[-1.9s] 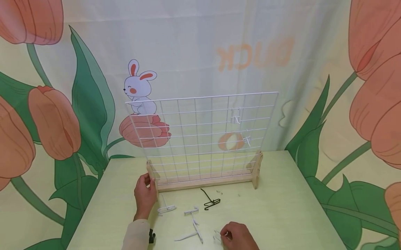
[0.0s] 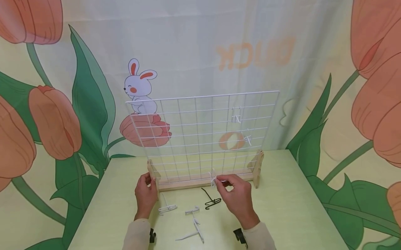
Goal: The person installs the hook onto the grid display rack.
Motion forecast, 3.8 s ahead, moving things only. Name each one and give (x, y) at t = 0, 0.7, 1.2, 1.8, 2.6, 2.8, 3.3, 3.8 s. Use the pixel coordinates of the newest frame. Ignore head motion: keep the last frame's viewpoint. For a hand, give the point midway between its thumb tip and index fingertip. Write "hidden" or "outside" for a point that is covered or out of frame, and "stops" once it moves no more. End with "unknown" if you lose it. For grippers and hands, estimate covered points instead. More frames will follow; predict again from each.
small white wire hook: (213, 181) (212, 164) (216, 151) (221, 138) (222, 135) (222, 135) (221, 137) (222, 141)
right hand: (215, 176) (213, 162) (217, 149) (223, 137) (220, 135) (219, 137) (219, 138) (221, 147)

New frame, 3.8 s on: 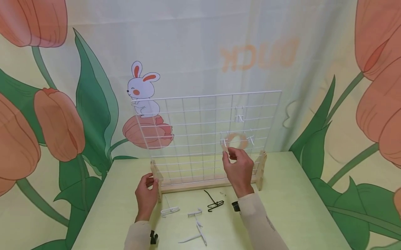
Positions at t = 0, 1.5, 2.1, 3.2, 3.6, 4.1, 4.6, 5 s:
black wire hook: (214, 203) (214, 203) (215, 204) (213, 208) (213, 209) (211, 212) stops
right hand: (224, 148) (221, 188) (218, 195) (217, 203) (215, 208) (211, 213) (212, 211) (215, 201)

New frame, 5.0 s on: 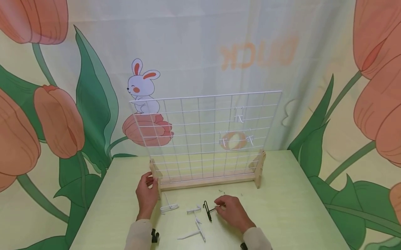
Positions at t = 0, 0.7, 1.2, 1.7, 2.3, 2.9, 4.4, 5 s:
black wire hook: (209, 210) (209, 211) (209, 211) (209, 210) (208, 211) (207, 210) (205, 188) (206, 173)
right hand: (214, 199) (215, 198) (215, 201) (215, 202) (215, 202) (214, 202) (212, 183) (214, 171)

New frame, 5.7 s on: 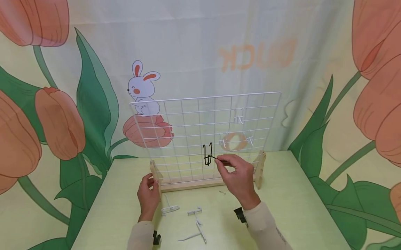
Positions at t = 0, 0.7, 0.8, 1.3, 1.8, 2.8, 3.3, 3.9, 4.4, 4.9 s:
black wire hook: (209, 156) (210, 137) (211, 136) (210, 131) (210, 131) (210, 135) stops
right hand: (215, 157) (214, 142) (214, 140) (212, 135) (210, 136) (209, 146) (210, 159) (205, 190) (204, 209) (206, 216)

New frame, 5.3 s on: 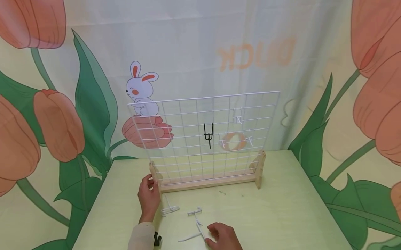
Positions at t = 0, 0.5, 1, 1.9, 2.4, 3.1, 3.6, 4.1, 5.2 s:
long white wire hook: (200, 234) (200, 234) (199, 233) (201, 231) (201, 227) stops
right hand: (206, 225) (204, 230) (204, 229) (210, 222) (208, 216) (207, 209) (204, 220) (201, 226) (203, 229)

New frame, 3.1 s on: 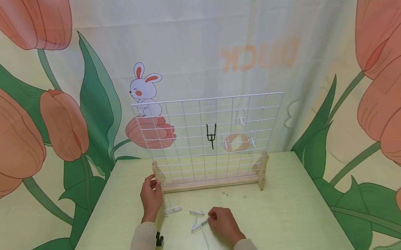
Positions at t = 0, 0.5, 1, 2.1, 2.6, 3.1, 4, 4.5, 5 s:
long white wire hook: (201, 226) (201, 227) (201, 226) (200, 227) (202, 225) (202, 222) (203, 213) (200, 203) (200, 188)
right hand: (209, 210) (207, 220) (204, 227) (205, 230) (209, 225) (209, 220) (207, 209) (204, 200) (205, 188)

